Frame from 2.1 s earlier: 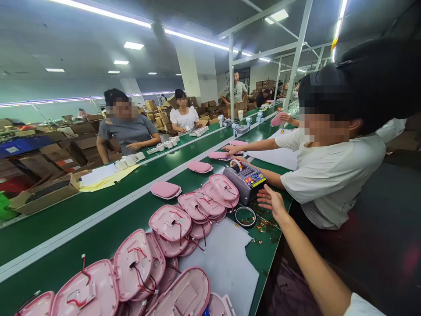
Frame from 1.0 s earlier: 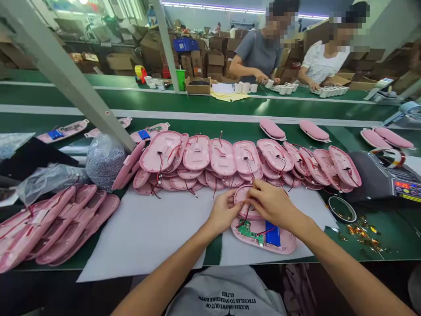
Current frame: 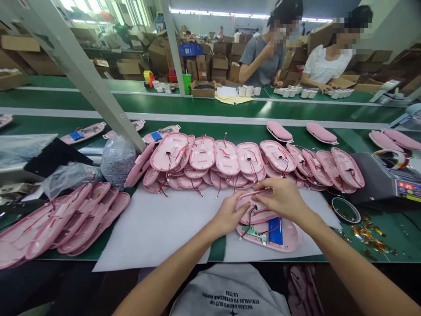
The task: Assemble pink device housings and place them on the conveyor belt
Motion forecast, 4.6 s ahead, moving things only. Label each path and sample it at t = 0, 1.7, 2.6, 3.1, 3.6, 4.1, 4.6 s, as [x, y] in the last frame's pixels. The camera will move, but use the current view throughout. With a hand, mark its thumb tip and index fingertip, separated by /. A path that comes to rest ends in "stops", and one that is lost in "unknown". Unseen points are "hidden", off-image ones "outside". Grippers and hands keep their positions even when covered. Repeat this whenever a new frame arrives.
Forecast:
pink housing base with circuit board and battery: [161, 133] [161, 133] [266, 216] [276, 212] [278, 214] [274, 218] [274, 218]
pink housing cover with wires: [250, 159] [250, 159] [250, 159] [250, 159] [279, 140] [298, 204] [283, 197]

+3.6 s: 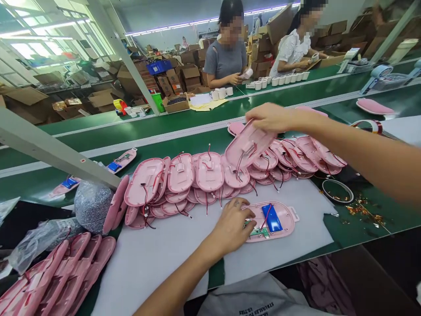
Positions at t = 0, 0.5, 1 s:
pink housing base with circuit board and battery: [268, 221] [263, 229] [263, 229]
pink housing cover with wires: [250, 145] [290, 202] [272, 199]
left hand: [252, 224]/[256, 221] [238, 206]/[239, 208] [252, 216]/[254, 217]
right hand: [252, 120]/[256, 129] [307, 192]/[307, 194] [288, 195]/[286, 195]

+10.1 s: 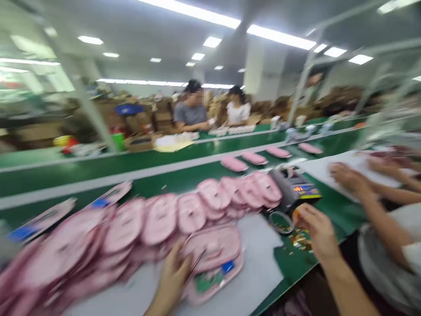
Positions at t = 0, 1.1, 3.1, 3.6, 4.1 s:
pink housing cover with wires: [212, 248] [209, 270] hidden hidden hidden
pink housing base with circuit board and battery: [112, 196] [112, 196] [95, 207] [218, 276] [217, 287]
pink housing cover with wires: [160, 218] [160, 218] [160, 218] [160, 218] [159, 231]
left hand: [191, 248]/[190, 252] [195, 273]/[197, 265] unknown
right hand: [295, 216]/[295, 225] [211, 250]/[215, 248] [105, 191]/[112, 188] [219, 251]/[214, 255] [222, 249]/[213, 247]

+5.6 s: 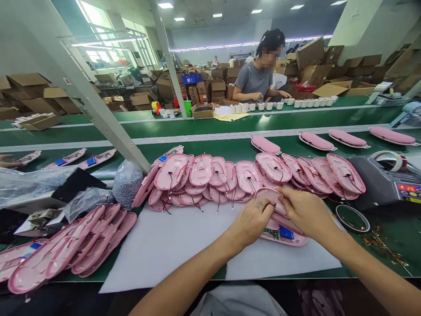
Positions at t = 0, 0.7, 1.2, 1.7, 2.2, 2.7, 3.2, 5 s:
pink housing base with circuit board and battery: [283, 233] [283, 233] [283, 233] [283, 233] [283, 233] [283, 233] [283, 233] [243, 154]
pink housing cover with wires: [276, 206] [274, 208] [265, 204] [268, 206] [271, 209] [273, 210] [271, 212] [235, 145]
left hand: [268, 212]/[272, 212] [266, 205]/[255, 198] [262, 197]/[254, 199] unknown
right hand: [284, 197]/[277, 194] [269, 199]/[268, 199] [309, 186]/[307, 181] [414, 197]/[409, 199] [275, 202]/[275, 208] [265, 203]/[274, 202] [262, 200]/[272, 206] [231, 151]/[243, 145]

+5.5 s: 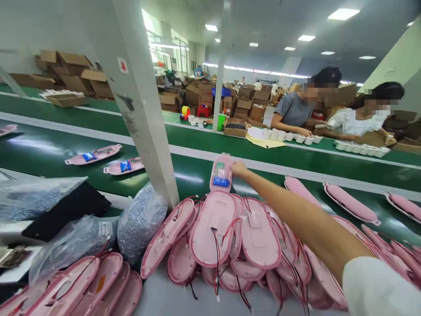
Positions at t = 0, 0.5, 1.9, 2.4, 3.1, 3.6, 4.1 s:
pink housing base with circuit board and battery: [222, 174] outside outside outside outside outside outside
pink housing cover with wires: [258, 233] [258, 233] outside outside outside outside outside
right hand: [228, 165]/[232, 165] outside outside outside outside outside outside

